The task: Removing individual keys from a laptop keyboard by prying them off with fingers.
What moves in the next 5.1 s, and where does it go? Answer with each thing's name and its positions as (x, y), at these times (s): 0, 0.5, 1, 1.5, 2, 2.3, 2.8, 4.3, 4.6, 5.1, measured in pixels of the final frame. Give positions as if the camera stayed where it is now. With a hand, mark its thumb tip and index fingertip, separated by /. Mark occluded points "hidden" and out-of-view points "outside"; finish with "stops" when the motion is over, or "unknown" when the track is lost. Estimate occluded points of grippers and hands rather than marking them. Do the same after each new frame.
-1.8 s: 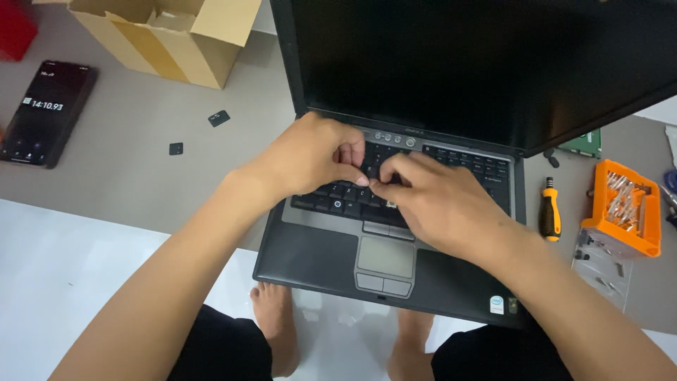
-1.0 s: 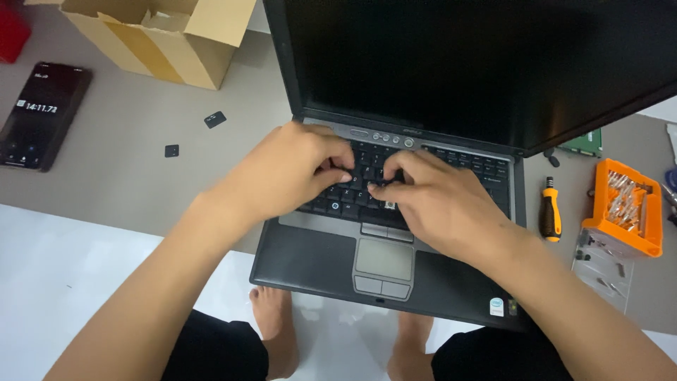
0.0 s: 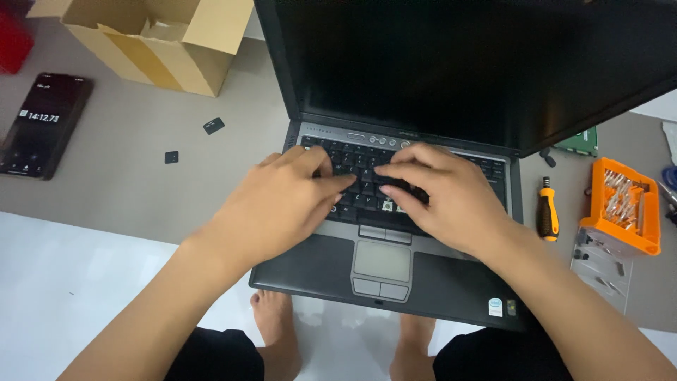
small square black keycap: (366, 176) (349, 174) (349, 180) (360, 187) (361, 187) (356, 171) (365, 176) (356, 186) (358, 187) (356, 182)
left hand: (327, 194)/(345, 179) (317, 182)/(331, 169) (341, 186)/(349, 176) (325, 206)/(348, 194) (325, 203)/(354, 184) (344, 185)/(356, 159) (355, 181)/(365, 154) (329, 169)/(330, 144) (329, 173)/(332, 150) (325, 177)/(332, 149)
right hand: (391, 191)/(384, 172) (368, 182)/(367, 178) (380, 171)/(376, 169) (407, 170)/(402, 167) (411, 171)/(408, 163) (396, 178)/(391, 169) (374, 188)/(373, 174) (376, 201)/(366, 181) (377, 198)/(362, 190) (366, 210)/(359, 185)

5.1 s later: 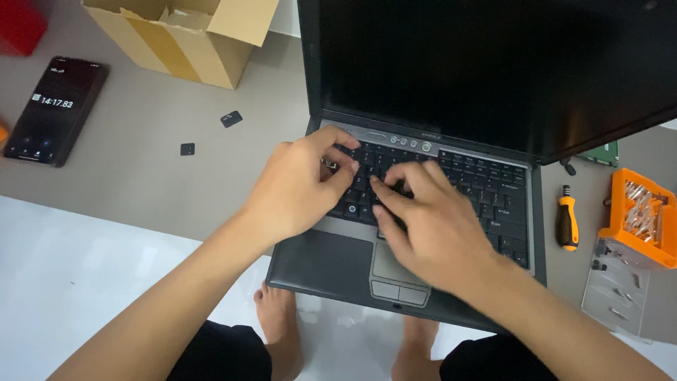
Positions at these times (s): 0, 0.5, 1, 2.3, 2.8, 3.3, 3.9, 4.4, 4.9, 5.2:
small square black keycap: (376, 182) (374, 182) (375, 181) (377, 179) (377, 176) (389, 178) stops
left hand: (345, 176)/(352, 148) (338, 176)/(349, 148) (339, 176)/(350, 150) (341, 178)/(352, 151) (341, 187)/(352, 163) (343, 188)/(360, 168) (351, 186)/(364, 172) stops
right hand: (383, 211)/(376, 185) (383, 220)/(377, 185) (413, 214)/(380, 191) (401, 211)/(380, 182) (415, 205)/(380, 185) (419, 192)/(404, 172) (416, 201)/(391, 179) (424, 183)/(392, 176) (423, 184)/(395, 175) (401, 192)/(395, 178)

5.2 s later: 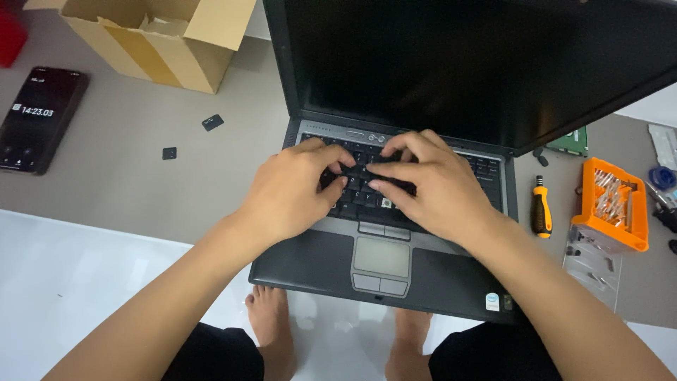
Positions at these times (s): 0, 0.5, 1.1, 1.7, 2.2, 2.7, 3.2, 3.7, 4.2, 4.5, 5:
small square black keycap: (366, 171) (365, 173) (365, 175) (373, 159) (350, 151) stops
left hand: (335, 184)/(348, 166) (337, 184)/(347, 163) (341, 183)/(348, 163) (364, 168)/(368, 160) (341, 162)/(347, 149) stops
right hand: (380, 185)/(374, 172) (380, 175)/(379, 177) (379, 181)/(371, 172) (385, 166)/(376, 159) (381, 177)/(374, 171) (379, 172)/(374, 170) (380, 166)/(372, 170) (371, 167)/(374, 168) (375, 166)/(373, 170) stops

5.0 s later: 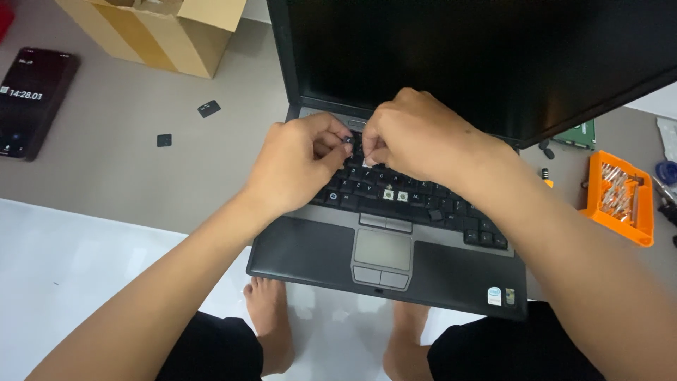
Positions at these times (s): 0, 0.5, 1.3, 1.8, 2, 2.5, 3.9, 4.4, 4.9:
small square black keycap: (348, 140) (350, 140) hidden hidden hidden hidden (351, 158) (358, 149) (358, 148)
left hand: (339, 152)/(344, 140) (342, 152)/(344, 139) (345, 172)/(364, 170) (344, 176)/(358, 176) (345, 177)/(355, 180) (348, 179)/(354, 185) (342, 165)/(353, 159) (350, 158)/(356, 145) (350, 156)/(357, 146)
right hand: (379, 154)/(375, 156) (380, 158)/(374, 157) (395, 171)/(382, 167) (383, 167)/(377, 162) (384, 167)/(376, 163) (394, 172)/(379, 164) (389, 164)/(381, 156) (384, 169)/(378, 163) (384, 169)/(376, 165)

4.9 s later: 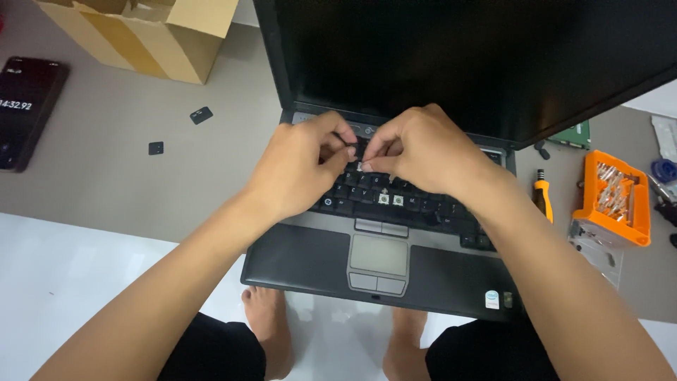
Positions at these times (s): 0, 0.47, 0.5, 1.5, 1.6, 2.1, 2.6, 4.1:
small square black keycap: (351, 146) (362, 146) (363, 148) (362, 165) (362, 166) (357, 165) (356, 162) (361, 166)
left hand: (343, 154)/(350, 143) (352, 151)/(349, 134) (353, 151)/(349, 134) (328, 146)/(337, 132) (324, 147)/(335, 134) (324, 150)/(334, 135) (320, 153)/(333, 138) (326, 157)/(336, 144)
right hand: (378, 166)/(369, 163) (374, 158)/(363, 137) (374, 159)/(364, 142) (383, 173)/(370, 167) (380, 180)/(371, 171) (370, 191)/(365, 178) (367, 183)/(365, 165) (378, 175)/(367, 169)

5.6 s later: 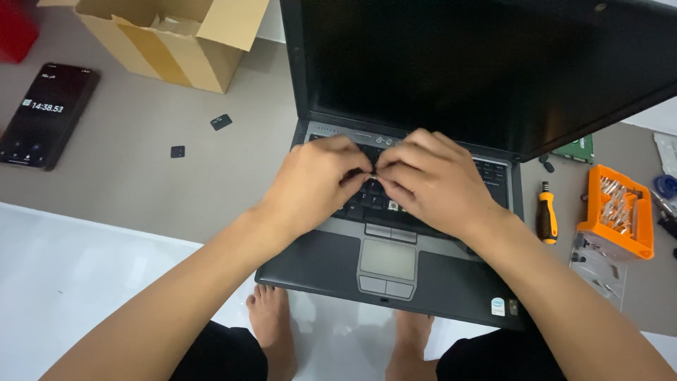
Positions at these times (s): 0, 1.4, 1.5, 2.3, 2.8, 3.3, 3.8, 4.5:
left hand: (359, 172)/(367, 169) (367, 178)/(364, 159) (356, 169)/(356, 150) (348, 168)/(353, 146) (345, 164)/(352, 145) (345, 161)/(353, 145) (343, 166)/(350, 150) (348, 180)/(356, 167)
right hand: (384, 173)/(391, 179) (394, 178)/(385, 166) (389, 178)/(382, 164) (390, 191)/(381, 181) (392, 190)/(380, 184) (394, 188)/(384, 182) (383, 197)/(375, 194) (381, 198)/(372, 199)

